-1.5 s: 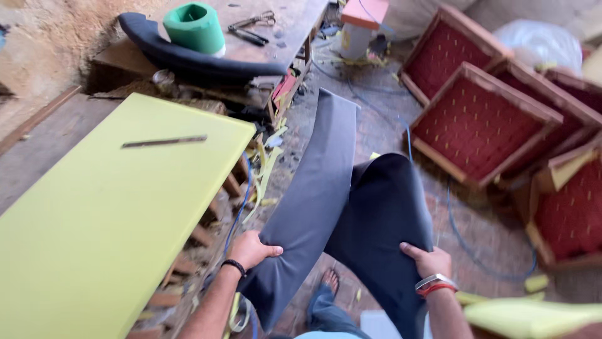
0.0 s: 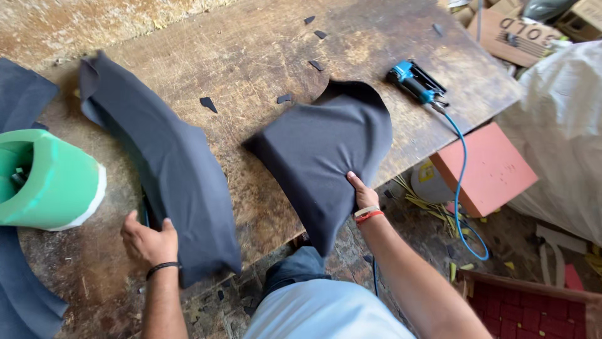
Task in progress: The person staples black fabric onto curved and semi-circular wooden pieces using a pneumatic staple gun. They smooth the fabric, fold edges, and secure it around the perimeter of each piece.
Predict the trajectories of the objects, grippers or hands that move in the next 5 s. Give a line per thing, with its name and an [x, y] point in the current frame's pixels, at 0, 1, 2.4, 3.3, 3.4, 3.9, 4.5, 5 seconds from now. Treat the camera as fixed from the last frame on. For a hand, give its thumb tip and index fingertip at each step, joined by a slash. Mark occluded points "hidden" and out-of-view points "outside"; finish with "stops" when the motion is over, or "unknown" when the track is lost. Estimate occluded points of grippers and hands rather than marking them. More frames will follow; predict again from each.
quarter-circle wooden panel with black fabric: [325, 155] [287, 144] [293, 145] [282, 147] [281, 147] [272, 146] [274, 140] [276, 143]
long curved piece with loose black fabric: [169, 165] [149, 165] stops
left hand: [165, 217]/[133, 212] [254, 236]/[255, 238] [229, 116]/[219, 115] [226, 149]/[213, 153] [241, 176]/[230, 186] [248, 235]/[252, 242] [270, 175]/[253, 171] [255, 151]/[227, 165]
right hand: [350, 173]/[349, 182] [322, 75]/[323, 74] [312, 121]/[306, 100] [250, 147]/[235, 132] [245, 146]/[229, 131] [239, 148]/[221, 134] [301, 99]/[298, 83] [306, 100]/[306, 83]

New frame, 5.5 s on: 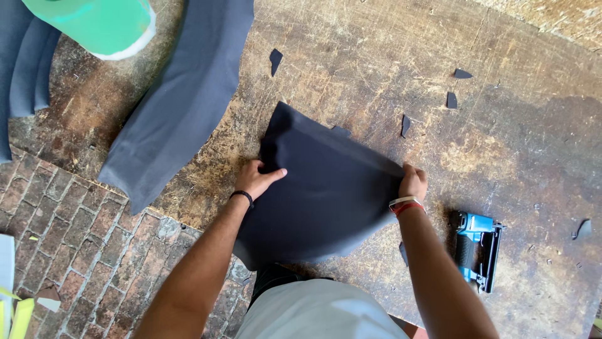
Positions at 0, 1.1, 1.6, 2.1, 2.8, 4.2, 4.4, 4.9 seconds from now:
quarter-circle wooden panel with black fabric: [315, 193] [317, 158] [311, 163] [314, 163] [312, 165] [306, 162] [307, 166] [326, 177]
blue pneumatic staple gun: [476, 247] [476, 247] [476, 247] [476, 247] [476, 247] [385, 259] [387, 264] [399, 265]
left hand: [285, 173]/[262, 166] [246, 183]/[248, 172] [362, 218]/[357, 187] [375, 199]/[369, 169] [365, 229]/[371, 182] [376, 219]/[377, 187] [370, 215]/[375, 183] [302, 184]/[271, 158]
right hand: [407, 165]/[409, 168] [390, 248]/[401, 240] [380, 242]/[386, 237] [385, 241]/[381, 244] [369, 215]/[364, 225] [372, 270]/[380, 273] [374, 272]/[382, 276] [385, 271]/[391, 275]

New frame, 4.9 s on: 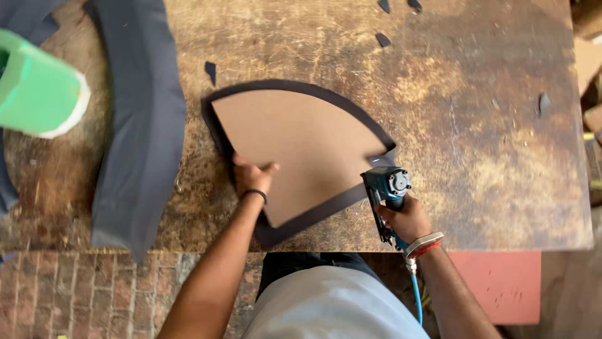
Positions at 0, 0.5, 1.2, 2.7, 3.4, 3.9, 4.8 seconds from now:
quarter-circle wooden panel with black fabric: [296, 151] [324, 164] [325, 160] [312, 148] [319, 151] [310, 156] [284, 143]
blue pneumatic staple gun: [388, 196] [327, 162] [333, 171] [248, 134] [225, 139] [303, 140] [359, 168]
left hand: [277, 166]/[239, 156] [226, 157]/[206, 150] [229, 148]/[228, 149] [256, 172]/[245, 158] [263, 171]/[249, 152] [255, 178]/[240, 156] [274, 217]/[277, 221]
right hand: [379, 208]/[388, 210] [323, 179]/[323, 150] [258, 173]/[256, 146] [256, 147]/[263, 147] [238, 147]/[246, 150] [302, 147]/[310, 153] [353, 170]/[359, 171]

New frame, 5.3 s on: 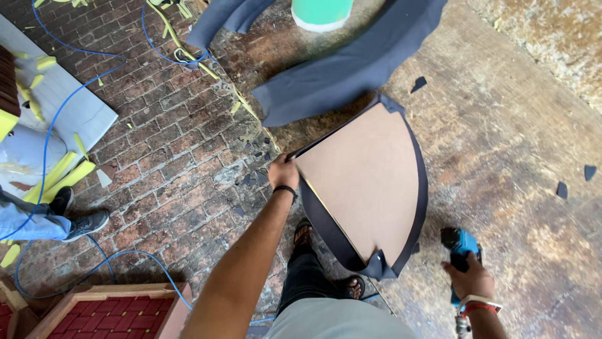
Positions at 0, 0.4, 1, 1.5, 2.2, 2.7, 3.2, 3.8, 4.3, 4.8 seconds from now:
quarter-circle wooden panel with black fabric: [362, 184] [377, 167] [409, 159] [416, 165] [430, 184] [432, 184] [427, 184] [385, 192] [380, 209] [378, 202]
blue pneumatic staple gun: [463, 259] [452, 250] [452, 250] [452, 250] [442, 264] [486, 208] [477, 200] [496, 258] [498, 293] [507, 292]
left hand: [291, 156]/[291, 154] [330, 126]/[327, 132] [363, 111]/[388, 113] [387, 148]/[385, 148] [397, 182]/[407, 157] [401, 183]/[414, 160] [401, 179]/[414, 151] [332, 179]/[330, 180] [321, 223]/[310, 215] [347, 186]/[336, 179]
right hand: [442, 262]/[471, 253] [388, 197]/[385, 192] [384, 146]/[375, 166] [382, 161]/[372, 174] [410, 279]/[440, 264] [453, 234]/[453, 223] [445, 221]/[446, 223] [470, 260]/[475, 261] [466, 292]/[501, 283] [426, 250]/[444, 247]

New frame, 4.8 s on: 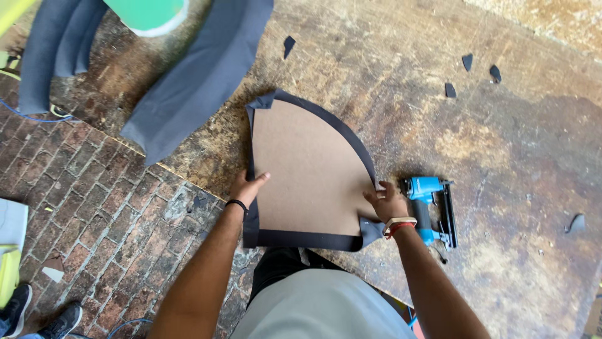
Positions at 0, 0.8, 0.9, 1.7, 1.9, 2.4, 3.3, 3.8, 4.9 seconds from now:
quarter-circle wooden panel with black fabric: [306, 174] [316, 185] [314, 183] [313, 186] [314, 183] [314, 180] [323, 173] [326, 174] [330, 170]
blue pneumatic staple gun: [431, 209] [431, 209] [431, 209] [431, 209] [437, 210] [429, 164] [410, 103] [399, 140] [379, 169]
left hand: [269, 174]/[259, 171] [297, 193]/[288, 156] [298, 168]/[298, 138] [353, 98]/[356, 95] [352, 105]/[355, 90] [356, 104]/[356, 95] [361, 110]/[366, 85] [352, 123]/[360, 90] [332, 138]/[335, 114]
right hand: [365, 196]/[381, 184] [360, 79]/[374, 65] [359, 73]/[355, 66] [358, 133]/[359, 127] [392, 195]/[411, 190] [411, 173]/[417, 172] [393, 127]/[395, 129] [389, 162]/[391, 162] [370, 191]/[375, 190]

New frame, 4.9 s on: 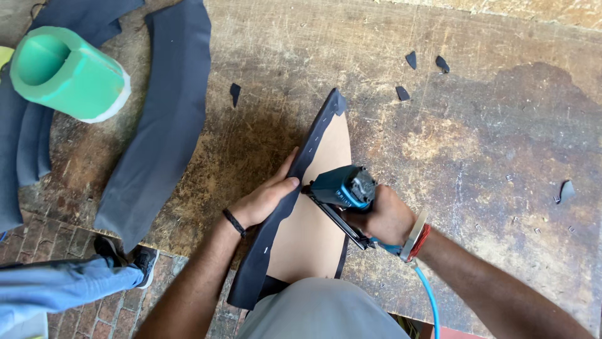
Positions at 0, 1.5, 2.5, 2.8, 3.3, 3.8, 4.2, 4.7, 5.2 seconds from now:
quarter-circle wooden panel with black fabric: [303, 207] [309, 201] [221, 228] [209, 222] [235, 194] [222, 224] [263, 215] [264, 216] [260, 224]
blue pneumatic staple gun: [346, 200] [332, 259] [390, 215] stops
left hand: [295, 177]/[293, 149] [284, 272]/[272, 189] [176, 213]/[196, 184] [129, 203]/[146, 182] [159, 179]/[161, 148] [181, 166]/[224, 131] [232, 203]/[264, 147] [273, 129]/[290, 103] [273, 147]/[264, 108]
right hand: [347, 220]/[352, 215] [334, 273]/[332, 254] [218, 215]/[210, 173] [223, 203]/[247, 171] [294, 181]/[304, 182] [256, 159]/[277, 123] [290, 162]/[305, 128] [278, 160]/[281, 139] [272, 162]/[275, 145]

